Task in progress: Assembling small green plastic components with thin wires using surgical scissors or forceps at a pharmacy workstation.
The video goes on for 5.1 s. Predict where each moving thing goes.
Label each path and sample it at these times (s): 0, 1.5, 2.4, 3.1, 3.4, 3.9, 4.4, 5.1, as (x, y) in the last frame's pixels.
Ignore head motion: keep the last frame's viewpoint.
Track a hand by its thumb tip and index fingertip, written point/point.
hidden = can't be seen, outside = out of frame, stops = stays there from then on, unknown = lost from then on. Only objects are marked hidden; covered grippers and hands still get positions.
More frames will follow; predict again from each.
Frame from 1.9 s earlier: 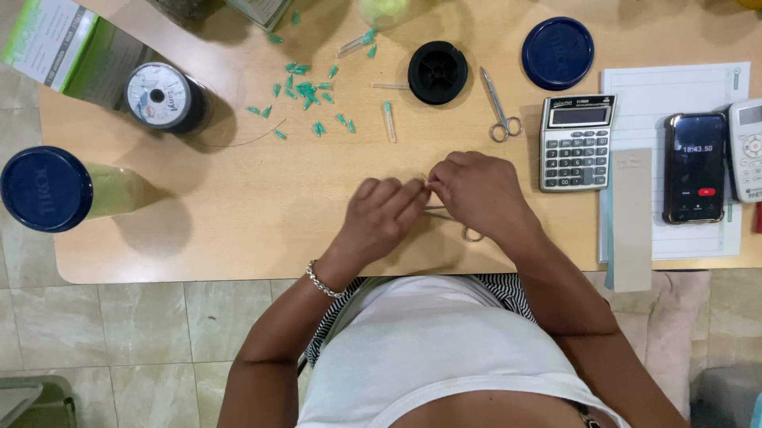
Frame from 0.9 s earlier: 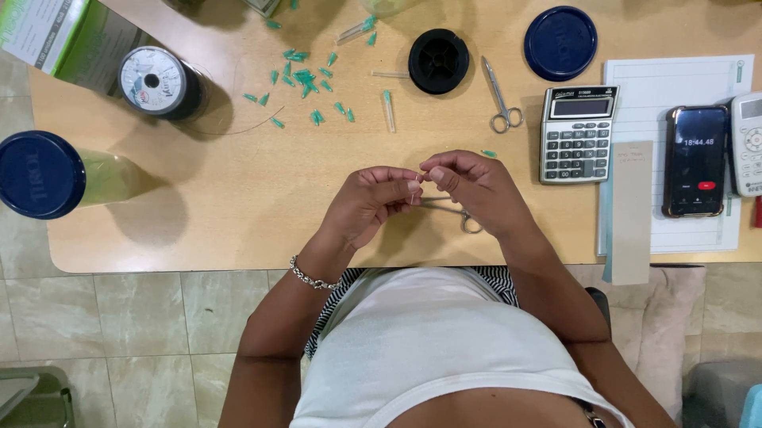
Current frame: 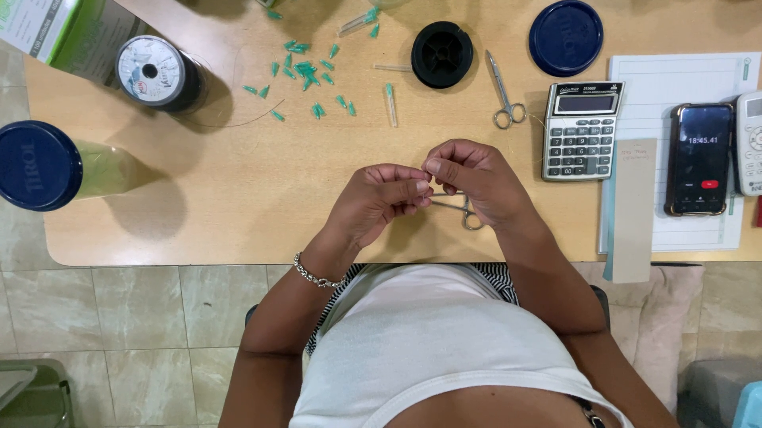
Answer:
long steel forceps: (438, 201) (438, 201) (438, 201) (454, 202) (516, 203) (531, 132) (519, 148) (440, 183)
thin metal needle with yellow-green line: (429, 182) (430, 183) (420, 178) (404, 169) (415, 175) (435, 195) (410, 158) (427, 155)
left hand: (427, 186)/(427, 178) (425, 186)/(428, 180) (419, 178)/(423, 166) (402, 167)/(396, 144) (413, 171)/(403, 143) (433, 198)/(432, 187) (414, 170)/(411, 162) (422, 171)/(422, 155)
right hand: (428, 165)/(431, 167) (430, 168)/(435, 171) (447, 196)/(447, 181) (500, 232)/(499, 207) (452, 264)/(476, 232) (437, 191)/(471, 176) (451, 241)/(461, 196) (501, 258)/(428, 250)

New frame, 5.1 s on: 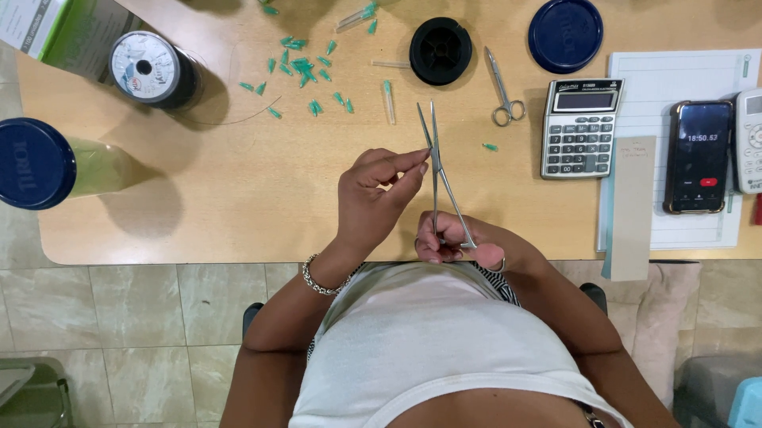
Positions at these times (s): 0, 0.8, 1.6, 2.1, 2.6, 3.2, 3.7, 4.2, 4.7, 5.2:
long steel forceps: (441, 181) (440, 182) (441, 185) (440, 179) (435, 181) (433, 179) (433, 181) (453, 177) (449, 211) (451, 213)
thin metal needle with yellow-green line: (427, 152) (426, 154) (411, 142) (425, 152) (422, 154) (417, 155) (416, 157) (414, 157) (410, 158) (410, 163)
left hand: (423, 169)/(422, 152) (415, 167)/(421, 150) (411, 155)/(415, 145) (419, 165)/(426, 155) (416, 168)/(423, 156) (414, 166)/(418, 157) (414, 170)/(419, 159) (405, 171)/(410, 159) stops
right hand: (503, 256)/(428, 248) (493, 259)/(450, 258) (502, 249)/(428, 257) (524, 229)/(430, 255) (522, 233)/(444, 258) (495, 227)/(465, 254) (508, 223)/(460, 259) (519, 237)/(457, 253) (466, 289)/(482, 269) (457, 281)/(481, 269)

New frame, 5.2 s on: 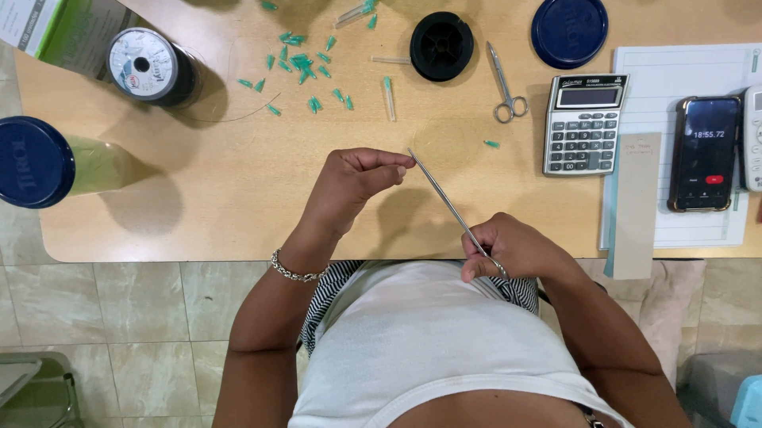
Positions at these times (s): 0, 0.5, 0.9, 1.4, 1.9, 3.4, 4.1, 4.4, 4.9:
long steel forceps: (452, 210) (452, 212) (459, 208) (437, 205) (431, 207) stops
thin metal needle with yellow-green line: (411, 160) (410, 163) (402, 165) (390, 158) (424, 185) (444, 214) (438, 217) (416, 188) (424, 186)
left hand: (406, 173)/(413, 157) (406, 174)/(411, 159) (396, 177)/(403, 161) (389, 165)/(391, 163) (422, 196)/(424, 188) (434, 246)/(445, 224) (432, 239)/(443, 228) (414, 204)/(420, 183) (420, 203)/(427, 194)
right hand: (458, 279)/(483, 267) (458, 280)/(484, 267) (458, 280)/(478, 247) (483, 228)/(483, 199) (430, 170)/(432, 175) (451, 204)/(450, 204) (447, 203)/(442, 204) (430, 206)/(431, 211) (437, 189)/(435, 198)

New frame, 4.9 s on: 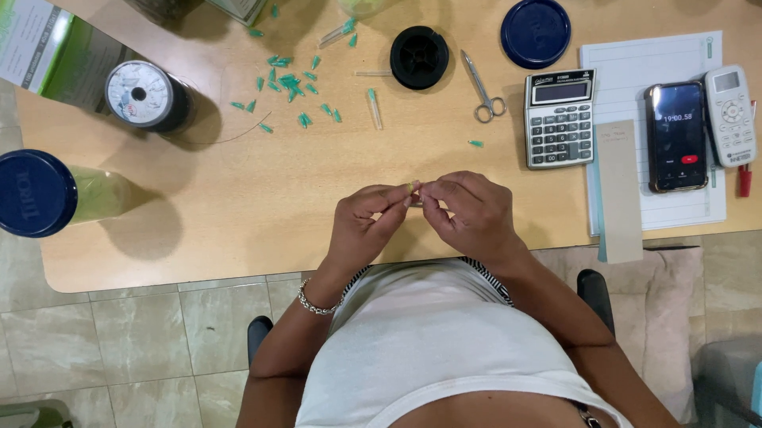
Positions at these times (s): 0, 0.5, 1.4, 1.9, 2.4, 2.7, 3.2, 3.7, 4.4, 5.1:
thin metal needle with yellow-green line: (416, 185) (402, 174) (412, 204) (416, 194) (395, 194) (405, 197) (398, 190) (406, 191) (454, 148) (411, 163)
clear needle cap: (371, 74) (371, 74) (371, 74) (371, 74) (371, 74) (371, 74) (371, 74) (371, 74) (380, 65) (391, 162)
left hand: (413, 202)/(419, 193) (409, 190)/(405, 167) (408, 215)/(408, 190) (409, 200)/(407, 197) (411, 196)/(407, 204) (402, 199)/(403, 199) (403, 198)/(403, 201) (405, 196)/(403, 191) (369, 64)/(369, 66) (369, 156)/(386, 156)
right hand: (429, 187)/(427, 195) (428, 203)/(429, 209) (418, 199)/(421, 201) (427, 188)/(429, 190) (405, 204)/(396, 185) (409, 198)/(419, 184) (404, 200)/(406, 194) (412, 186)/(413, 194) (460, 145)/(460, 152) (431, 155)/(427, 169)

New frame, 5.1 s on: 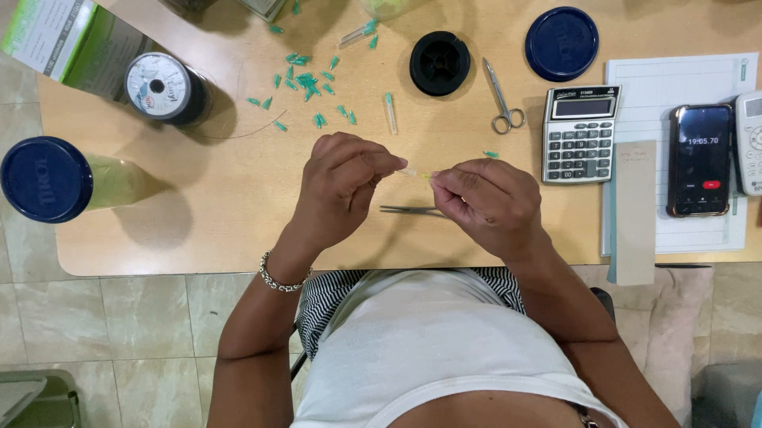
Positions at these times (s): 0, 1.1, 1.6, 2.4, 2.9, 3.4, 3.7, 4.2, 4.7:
thin metal needle with yellow-green line: (425, 175) (430, 185) (431, 186) (420, 180) (418, 184) (419, 192) (421, 194) (424, 192) hidden
clear needle cap: (405, 172) (417, 182) (418, 185) (412, 180) (409, 187) (413, 191) (415, 192) stops
left hand: (383, 164)/(400, 166) (407, 179)/(420, 176) (408, 184)/(421, 180) (407, 182)/(420, 178) (417, 193)/(426, 178) (416, 195)/(415, 195) (417, 203)/(418, 201) (420, 204)/(421, 199) (417, 185)/(429, 190)
right hand: (446, 167)/(441, 182) (454, 174)/(450, 188) (454, 177)/(450, 191) (424, 205)/(437, 157) (431, 179)/(430, 171) (423, 205)/(424, 173) (425, 212)/(422, 183) (428, 205)/(430, 186) (426, 194)/(427, 189)

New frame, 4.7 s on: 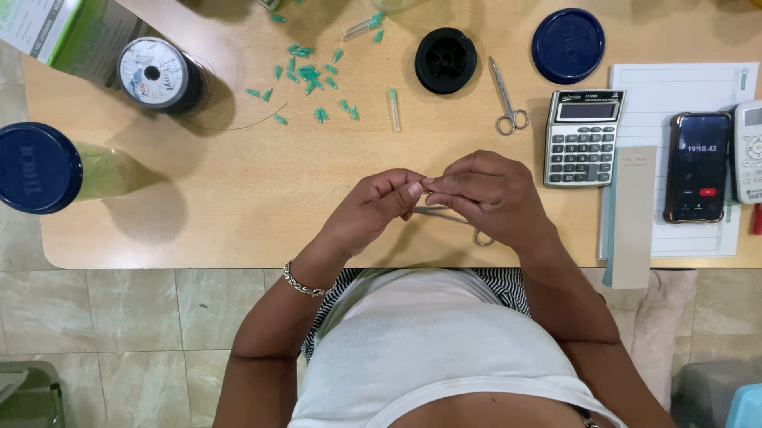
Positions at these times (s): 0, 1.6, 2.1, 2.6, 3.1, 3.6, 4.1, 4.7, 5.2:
black spool of green line: (445, 61) (445, 61) (445, 61) (445, 61) (445, 61) (445, 61) (441, 59) (499, 107) (510, 121)
needle with green hub: (393, 103) (393, 103) (397, 107) (443, 214) (466, 198) (447, 164) (454, 167) stops
clear needle cap: (394, 115) (394, 115) (420, 157) (457, 215) (456, 189) (455, 142) stops
right hand: (430, 194)/(432, 188) (459, 175)/(453, 169) (444, 190)/(443, 187) (450, 217)/(447, 215) (475, 200)/(477, 198) (458, 174)/(469, 165) (495, 168)/(494, 163) (516, 118)/(523, 81) (525, 127)/(532, 108)

